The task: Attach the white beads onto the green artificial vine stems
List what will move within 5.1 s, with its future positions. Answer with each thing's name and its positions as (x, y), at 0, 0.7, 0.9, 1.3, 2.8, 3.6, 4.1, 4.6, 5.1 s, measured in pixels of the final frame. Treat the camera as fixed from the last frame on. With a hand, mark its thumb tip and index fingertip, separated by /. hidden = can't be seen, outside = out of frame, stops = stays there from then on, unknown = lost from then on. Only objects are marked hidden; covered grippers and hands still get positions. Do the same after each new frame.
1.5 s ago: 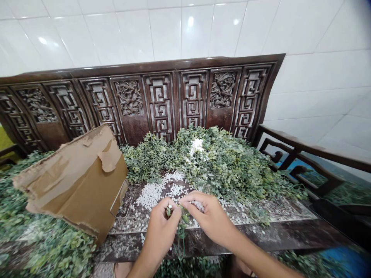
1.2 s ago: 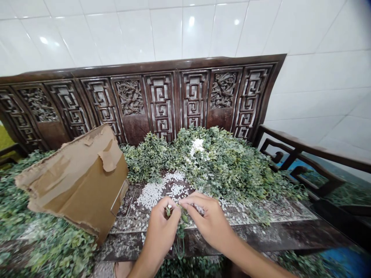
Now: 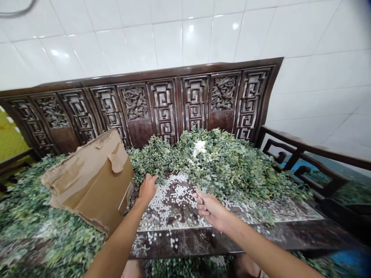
green artificial vine sprig: (154, 175) (165, 172) (181, 192) (194, 204) (186, 203) stops
left hand: (156, 185)/(157, 179) (163, 178)/(162, 167) (172, 191)/(177, 183) (185, 206)/(191, 200) (186, 195)/(189, 199) (186, 194)/(188, 201) (185, 195)/(186, 203) stops
right hand: (195, 190)/(194, 195) (195, 189)/(194, 190) (193, 193)/(191, 191) (189, 187)/(191, 198) (190, 191)/(186, 193) (190, 190)/(187, 196) stops

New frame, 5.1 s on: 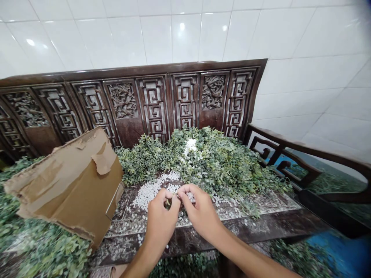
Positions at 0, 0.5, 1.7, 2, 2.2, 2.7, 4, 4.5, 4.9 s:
green artificial vine sprig: (174, 205) (173, 205) (173, 205) (173, 205) (173, 205) (176, 209) (186, 213) (189, 229) (186, 233)
left hand: (175, 197)/(175, 206) (174, 197)/(174, 206) (174, 197)/(175, 206) (174, 196)/(175, 206) (173, 197)/(175, 205) (176, 197)/(177, 206) (181, 191)/(182, 205) (186, 198)/(187, 213) (186, 198)/(189, 215)
right hand: (182, 192)/(178, 197) (181, 193)/(178, 198) (180, 193)/(177, 199) (180, 193)/(177, 199) (180, 193)/(177, 200) (181, 193)/(178, 201) (181, 188)/(180, 197) (183, 196)/(189, 203) (182, 200)/(188, 207)

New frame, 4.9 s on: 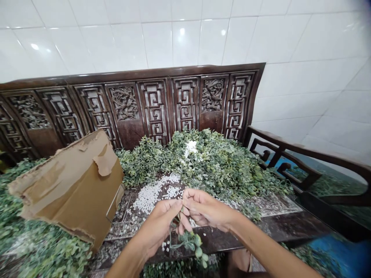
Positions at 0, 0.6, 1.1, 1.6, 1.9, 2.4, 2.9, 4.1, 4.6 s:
green artificial vine sprig: (187, 235) (186, 222) (186, 225) (178, 203) (175, 205) (172, 196) (172, 195) (175, 209) (175, 211)
left hand: (186, 199)/(190, 217) (187, 203)/(190, 216) (187, 204)/(189, 218) (167, 188)/(169, 198) (166, 187)/(168, 198) (158, 185)/(168, 189) (168, 191)/(165, 196) (178, 194)/(180, 202) (177, 197)/(179, 200)
right hand: (183, 202)/(188, 209) (182, 197)/(186, 202) (183, 201)/(188, 206) (185, 190)/(184, 216) (182, 198)/(184, 212) (185, 191)/(194, 201) (186, 192)/(192, 202) (183, 189)/(183, 196) (181, 192)/(181, 198)

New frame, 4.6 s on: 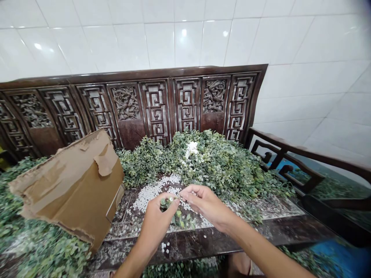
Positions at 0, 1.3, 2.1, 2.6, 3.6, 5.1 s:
green artificial vine sprig: (176, 212) (177, 216) (178, 221) (177, 220) (176, 220) (168, 203)
left hand: (178, 199)/(180, 201) (178, 199)/(182, 199) (179, 201)/(180, 209) (177, 199)/(174, 211) (175, 197)/(174, 207) (178, 196)/(176, 194)
right hand: (182, 194)/(182, 200) (182, 200)/(172, 198) (181, 199)/(179, 210) (181, 198)/(180, 208) (180, 203)/(183, 213) (183, 190)/(182, 199)

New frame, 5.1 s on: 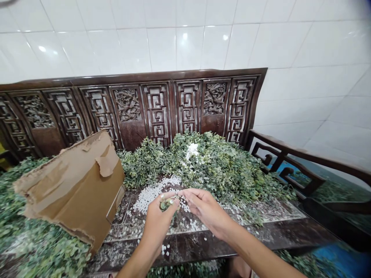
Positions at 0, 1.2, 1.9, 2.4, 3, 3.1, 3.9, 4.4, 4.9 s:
green artificial vine sprig: (168, 205) (168, 207) (168, 208) (168, 209) (172, 210) (182, 227) hidden hidden hidden
green artificial vine sprig: hidden hidden hidden hidden hidden hidden (192, 188) (177, 190) (171, 191)
left hand: (179, 198)/(176, 195) (178, 202)/(178, 208) (176, 205)/(178, 208) (176, 206)/(178, 209) (184, 211)/(184, 215) (194, 233)/(194, 234) outside/(201, 266) (178, 196)/(178, 198) (172, 195)/(171, 190)
right hand: (184, 191)/(182, 200) (181, 196)/(177, 196) (181, 196)/(179, 200) (179, 198)/(178, 203) (186, 192)/(187, 200) (192, 193)/(194, 197) (193, 194)/(202, 199) (183, 192)/(189, 202) (193, 191)/(191, 187)

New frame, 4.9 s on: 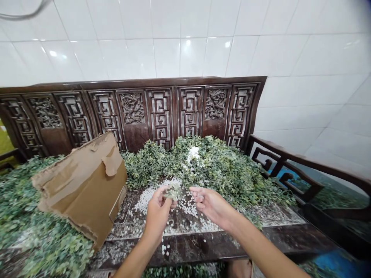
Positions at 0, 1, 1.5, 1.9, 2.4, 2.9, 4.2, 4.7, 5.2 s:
green artificial vine sprig: (173, 192) (176, 203) (179, 206) (179, 206) (178, 207) (177, 207) (178, 211) (180, 212) (182, 212)
left hand: (174, 195)/(173, 190) (181, 196)/(182, 206) (181, 199)/(181, 211) (182, 200)/(182, 213) (180, 205)/(181, 213) (180, 203)/(181, 212) (179, 203)/(181, 211) (178, 203)/(179, 214) (181, 200)/(180, 212)
right hand: (194, 192)/(192, 188) (186, 192)/(184, 196) (184, 197)/(183, 202) (184, 197)/(185, 205) (183, 198)/(183, 205) (182, 196)/(182, 204) stops

